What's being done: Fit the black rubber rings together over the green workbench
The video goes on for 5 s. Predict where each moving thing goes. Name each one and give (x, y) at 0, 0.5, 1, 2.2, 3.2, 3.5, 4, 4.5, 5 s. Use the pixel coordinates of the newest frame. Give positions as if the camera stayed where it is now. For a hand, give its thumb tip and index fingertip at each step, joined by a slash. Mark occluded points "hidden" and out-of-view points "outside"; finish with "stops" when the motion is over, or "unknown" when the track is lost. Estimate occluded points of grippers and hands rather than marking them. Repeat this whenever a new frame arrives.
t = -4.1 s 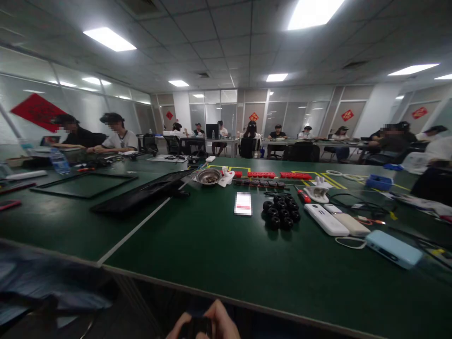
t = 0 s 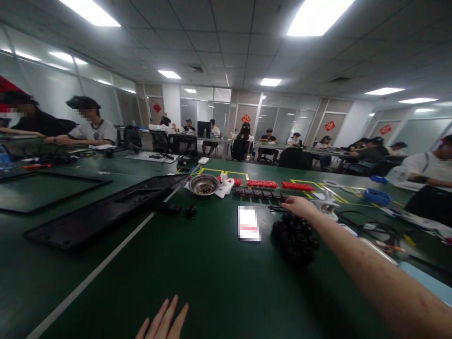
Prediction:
black rubber ring: hidden hidden (271, 237) (263, 271) (262, 265) (265, 265) (266, 267) stops
black wheel hub piece: hidden (273, 209) (267, 226) hidden hidden hidden hidden hidden hidden
right hand: (282, 204)/(285, 205) (276, 209)/(278, 208) (266, 226)/(269, 224) (257, 277)/(264, 275) (260, 272)/(257, 256) (265, 257)/(255, 259) (266, 264)/(261, 263) (265, 276)/(261, 259) (268, 276)/(262, 263)

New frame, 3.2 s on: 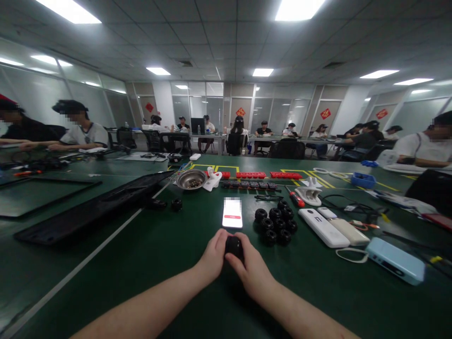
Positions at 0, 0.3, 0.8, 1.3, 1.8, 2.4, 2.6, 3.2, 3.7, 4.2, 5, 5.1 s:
left hand: (228, 230)/(233, 240) (234, 239)/(236, 239) (235, 242)/(237, 243) (233, 236)/(236, 246) (234, 237)/(239, 248) (230, 233)/(236, 248) (236, 237)/(237, 247) (237, 241)/(234, 241) (235, 241)/(234, 241) (235, 242)/(234, 240) (234, 238)/(235, 241) (234, 238)/(235, 243)
right hand: (230, 253)/(230, 239) (237, 239)/(231, 243) (238, 246)/(236, 246) (236, 256)/(235, 242) (239, 256)/(236, 245) (238, 262)/(232, 236) (238, 255)/(238, 240) (239, 252)/(239, 247) (239, 250)/(240, 248) (240, 247)/(240, 253) (237, 261)/(236, 242) (237, 259)/(238, 239)

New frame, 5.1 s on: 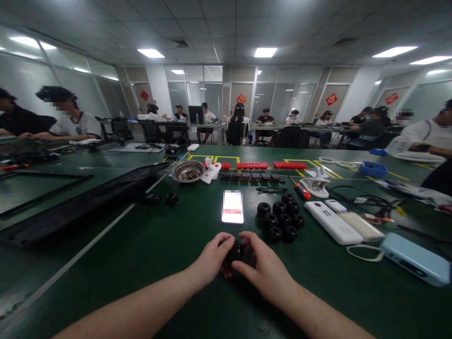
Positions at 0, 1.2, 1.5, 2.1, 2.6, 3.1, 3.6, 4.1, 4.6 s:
black rubber ring: (237, 252) (238, 257) (239, 250) (238, 247) (237, 250) (236, 249) (224, 289) (222, 282) (248, 258)
black wheel hub piece: (224, 245) (225, 251) (225, 246) (226, 243) (225, 245) (226, 245) (228, 244) (227, 239) (233, 255)
left hand: (234, 237)/(236, 242) (237, 248)/(236, 241) (235, 242)/(235, 239) (234, 238)/(234, 240) (234, 235)/(235, 241) (234, 233)/(235, 241) (230, 236)/(231, 236) (222, 227)/(226, 229) (238, 241)/(235, 243)
right hand: (237, 261)/(238, 238) (239, 249)/(239, 256) (239, 263)/(236, 237) (239, 259)/(236, 236) (239, 261)/(238, 231) (240, 263)/(237, 236) (244, 250)/(240, 238) (228, 294)/(225, 281) (245, 252)/(246, 246)

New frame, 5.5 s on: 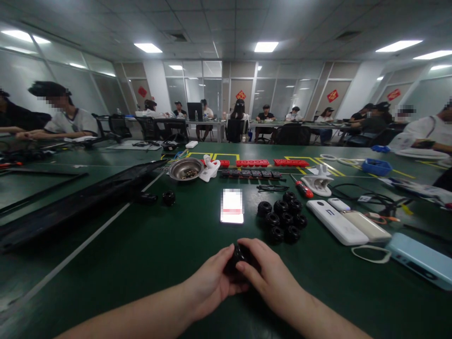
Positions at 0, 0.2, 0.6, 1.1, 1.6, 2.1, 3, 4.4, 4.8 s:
black wheel hub piece: (229, 266) hidden hidden hidden hidden (221, 250) hidden (223, 251) (224, 252)
left hand: (232, 243)/(241, 248) (229, 240)/(243, 253) (231, 240)/(237, 246) (231, 241)/(235, 243) (229, 241)/(233, 245) (232, 242)/(232, 243) (233, 237)/(234, 246) (237, 242)/(235, 247) (237, 242)/(236, 250)
right hand: (242, 264)/(236, 244) (245, 273)/(232, 249) (242, 276)/(230, 247) (240, 270)/(237, 240) (239, 273)/(236, 245) (240, 271)/(238, 247) (239, 273)/(234, 252) (240, 269)/(237, 254) (240, 261)/(243, 261)

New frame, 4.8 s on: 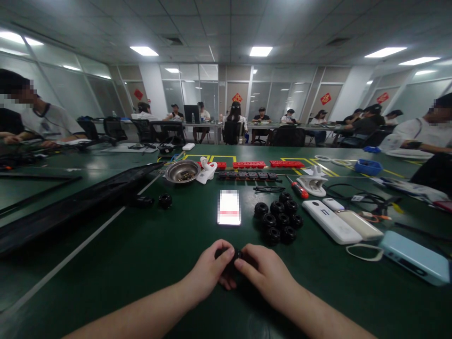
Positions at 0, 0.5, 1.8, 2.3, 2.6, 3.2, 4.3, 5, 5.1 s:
right hand: (238, 264)/(240, 264) (236, 266)/(238, 263) (236, 271)/(237, 255) (236, 271)/(235, 251) (238, 272)/(235, 257) (240, 274)/(231, 249) (236, 278)/(233, 252) (237, 270)/(236, 260) (238, 275)/(233, 254)

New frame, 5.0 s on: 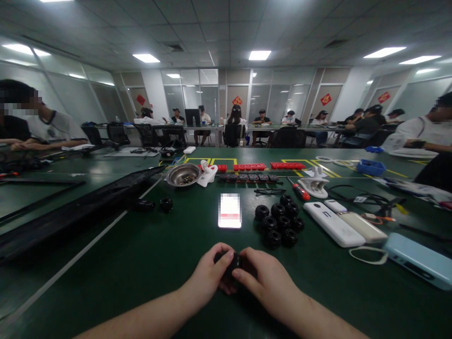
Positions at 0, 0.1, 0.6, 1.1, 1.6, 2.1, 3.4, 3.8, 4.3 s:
right hand: (238, 272)/(237, 263) (239, 278)/(234, 257) (239, 277)/(234, 260) (238, 275)/(236, 262) (238, 267)/(241, 269) (237, 269)/(242, 272) (236, 277)/(237, 259) (239, 282)/(235, 257) (236, 285)/(233, 257)

